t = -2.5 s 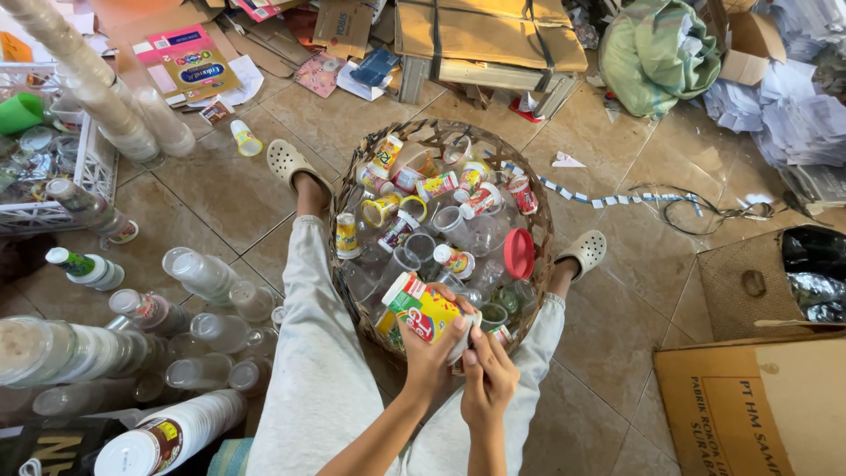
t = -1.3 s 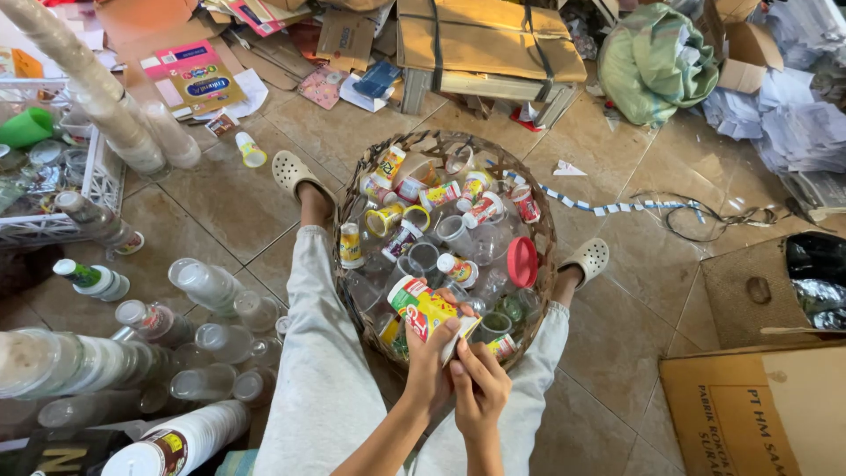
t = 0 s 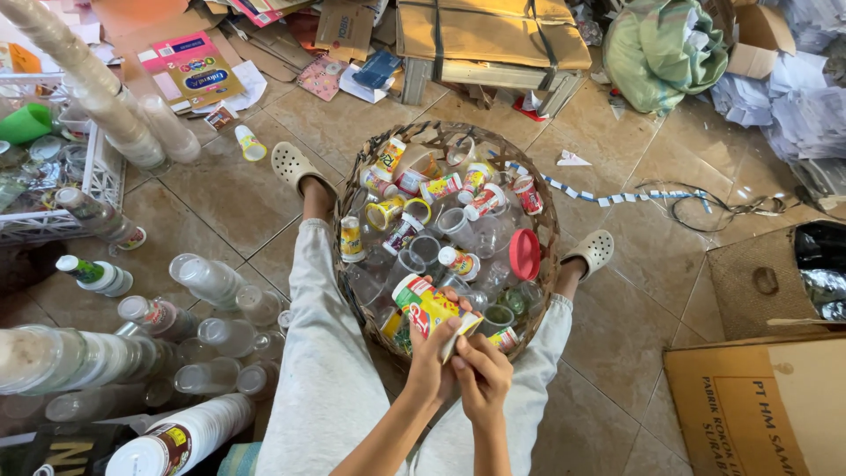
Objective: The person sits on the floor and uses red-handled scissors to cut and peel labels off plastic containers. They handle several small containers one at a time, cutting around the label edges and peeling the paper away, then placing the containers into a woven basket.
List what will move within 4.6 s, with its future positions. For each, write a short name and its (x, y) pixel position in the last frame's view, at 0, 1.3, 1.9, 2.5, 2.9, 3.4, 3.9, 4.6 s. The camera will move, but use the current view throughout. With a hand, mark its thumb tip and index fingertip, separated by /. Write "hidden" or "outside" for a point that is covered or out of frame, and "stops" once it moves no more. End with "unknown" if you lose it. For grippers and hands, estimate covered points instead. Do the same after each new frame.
yellow printed plastic cup: (434, 312) (434, 309) (408, 290) (401, 286) (411, 290) (430, 301) (447, 317) (428, 293)
red-handled cutter: hidden (468, 330) (494, 379) (494, 374) (493, 371) (482, 342) (480, 349) (477, 362)
left hand: (460, 323)/(434, 279) (464, 317)/(452, 298) (419, 289)/(411, 267) (411, 282)/(409, 267) (401, 277)/(411, 263) (403, 287)/(426, 265) (422, 296)/(455, 280) (427, 289)/(441, 282)
right hand: (455, 359)/(453, 343) (471, 340)/(473, 319) (525, 331)/(509, 306) (521, 339)/(519, 300) (517, 335)/(507, 324) (467, 338)/(471, 319) (458, 332)/(454, 338) (511, 320)/(495, 282)

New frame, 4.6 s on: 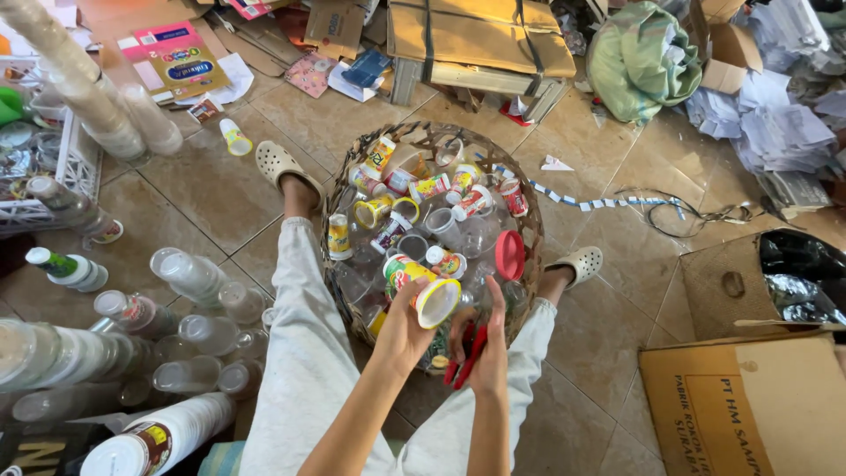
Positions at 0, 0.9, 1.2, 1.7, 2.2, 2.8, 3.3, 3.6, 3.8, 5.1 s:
yellow printed plastic cup: (420, 287) (408, 293) (396, 307) (409, 313) (410, 303) (408, 302) (409, 297) (413, 302) (425, 304) (492, 341)
red-handled cutter: (469, 354) (460, 335) (465, 353) (471, 357) (473, 347) (469, 349) (481, 335) (469, 356) (476, 357) (519, 360)
left hand: (420, 282)/(433, 276) (430, 297)/(420, 268) (422, 313)/(379, 263) (441, 322)/(397, 268) (438, 310)/(399, 259) (439, 310)/(397, 258) (434, 307)/(391, 249) (417, 313)/(416, 276) (439, 351)/(406, 268) (506, 385)/(454, 350)
right hand: (504, 313)/(487, 276) (438, 339)/(449, 296) (447, 353)/(455, 325) (466, 360)/(462, 336) (461, 345)/(463, 327) (459, 348)/(457, 329) (474, 329)/(475, 310) (450, 357)/(455, 338) (461, 362)/(463, 346) (535, 361)/(541, 336)

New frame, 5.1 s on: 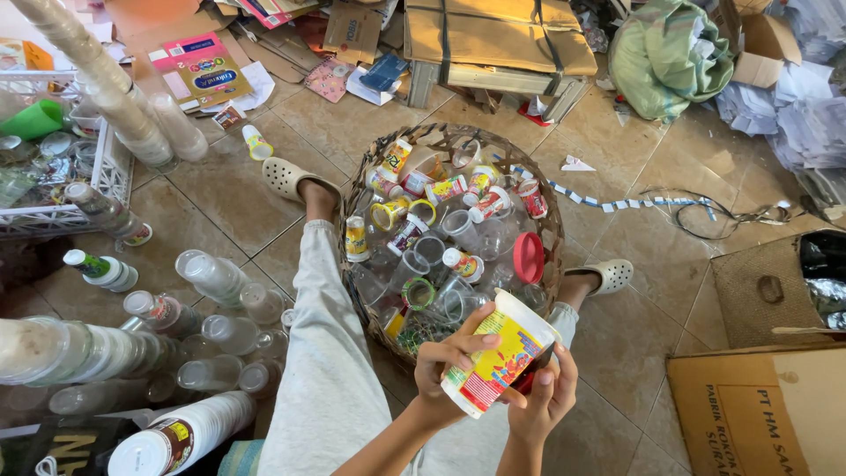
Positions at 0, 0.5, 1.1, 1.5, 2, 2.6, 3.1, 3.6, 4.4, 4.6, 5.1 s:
yellow printed plastic cup: (500, 353) (516, 383) (515, 391) (488, 351) (432, 332) (420, 338) (419, 349) (409, 340) (420, 310) (428, 295) (414, 314)
red-handled cutter: (531, 373) (558, 406) (574, 407) (553, 391) hidden hidden hidden (465, 381) (478, 354) (481, 350) (472, 359)
left hand: (514, 399)/(460, 362) (522, 426)/(480, 402) (532, 461)/(463, 395) (456, 379)/(466, 311) (463, 331)/(407, 278) (451, 338)/(404, 295) (451, 348)/(406, 310) (435, 343)/(387, 299) (436, 311)/(412, 266) (424, 290)/(421, 270) (432, 307)/(387, 279)
right hand: (547, 373)/(554, 348) (571, 405)/(573, 376) (583, 423)/(587, 394) (557, 409)/(565, 380) (475, 390)/(474, 371) (468, 381)/(471, 365) (470, 379)/(470, 359) (463, 391)/(458, 372) (465, 346)/(458, 328) (463, 341)/(462, 322) (453, 348)/(453, 333)

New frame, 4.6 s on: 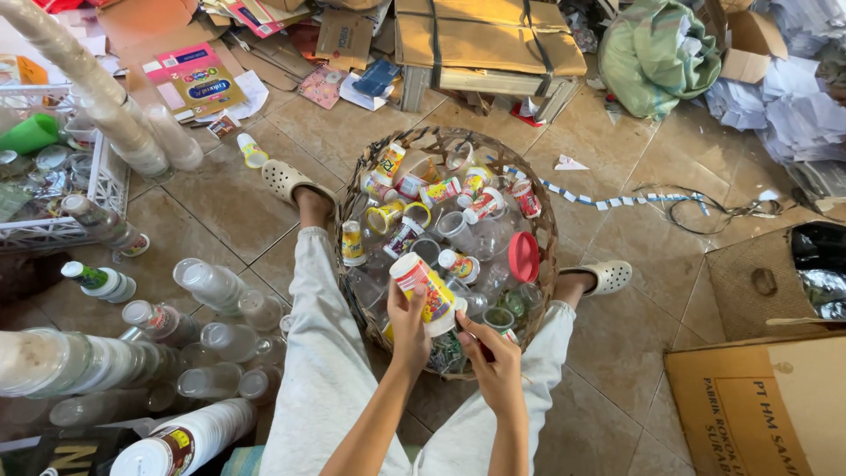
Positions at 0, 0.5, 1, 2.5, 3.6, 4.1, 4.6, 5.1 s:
yellow printed plastic cup: (426, 292) (412, 310) (413, 312) (367, 283) (416, 300) (426, 314) (425, 322) (421, 315)
red-handled cutter: (478, 344) (470, 353) (474, 360) (458, 345) (497, 359) (463, 359) (482, 338) (457, 351)
left hand: (422, 287)/(418, 268) (429, 303)/(385, 277) (427, 306)/(385, 274) (367, 264)/(347, 258) (399, 276)/(420, 264) (430, 307)/(424, 283) (430, 310)/(431, 302) (424, 300)/(421, 294)
right hand: (461, 336)/(459, 318) (452, 343)/(450, 329) (456, 357)/(453, 340) (442, 348)/(441, 349) (470, 343)/(493, 371) (452, 355)/(457, 355) (476, 318)/(476, 346) (442, 341)/(449, 339)

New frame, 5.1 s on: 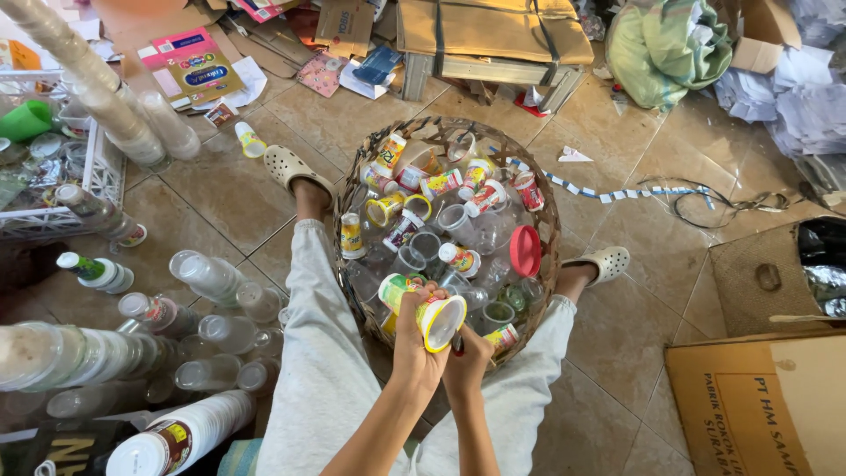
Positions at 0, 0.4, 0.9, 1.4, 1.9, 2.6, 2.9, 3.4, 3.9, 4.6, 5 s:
yellow printed plastic cup: (422, 308) (421, 305) (406, 299) (414, 309) (427, 281) (421, 305) (415, 305) (404, 304) (412, 301) (410, 295) (409, 306)
red-handled cutter: (457, 344) (455, 335) (445, 338) (477, 326) (467, 343) (447, 343) (440, 336) (448, 344) stops
left hand: (425, 293)/(422, 286) (424, 287)/(429, 285) (407, 285)/(399, 277) (417, 290)/(415, 284) (395, 259)/(419, 249) (406, 274)/(401, 274) (395, 276)/(392, 282) (378, 281)/(377, 289) (388, 276)/(390, 283) (427, 279)/(380, 269) (429, 294)/(390, 283)
right hand: (443, 334)/(450, 332) (439, 330)/(448, 333) (436, 332)/(440, 329) (469, 315)/(471, 333) (454, 327)/(459, 345) (442, 349)/(441, 331) (434, 340)/(436, 327) (439, 331)/(439, 336) (448, 314)/(443, 338) (437, 332)/(438, 326) (435, 336)/(439, 321)

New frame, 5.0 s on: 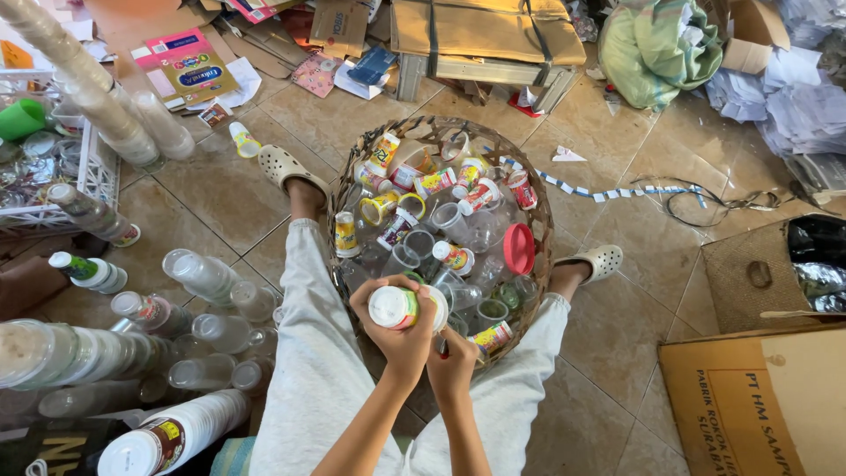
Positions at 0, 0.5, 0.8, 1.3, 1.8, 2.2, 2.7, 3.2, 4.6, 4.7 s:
yellow printed plastic cup: (406, 308) (400, 306) (404, 309) (403, 307) (405, 307) (405, 304) (451, 319) (433, 308) (418, 292) (423, 295)
red-handled cutter: (442, 345) (439, 340) (448, 331) (445, 339) (445, 342) (442, 335) (497, 336) (507, 310) (493, 370) (487, 375)
left hand: (425, 296)/(386, 285) (414, 291)/(377, 283) (419, 288)/(384, 284) (416, 286)/(381, 282) (424, 295)/(388, 282) (423, 294)/(388, 281) (453, 329)/(454, 302) (469, 326)/(448, 278) (401, 270)/(424, 258) (405, 276)/(429, 269)
right hand: (432, 338)/(435, 323) (425, 331)/(438, 307) (440, 315)/(443, 312) (443, 328)/(441, 337) (436, 333)/(437, 314) (432, 326)/(439, 321) (492, 321)/(494, 347) (506, 297)/(502, 324) (547, 331)/(523, 337) (520, 332)/(510, 341)

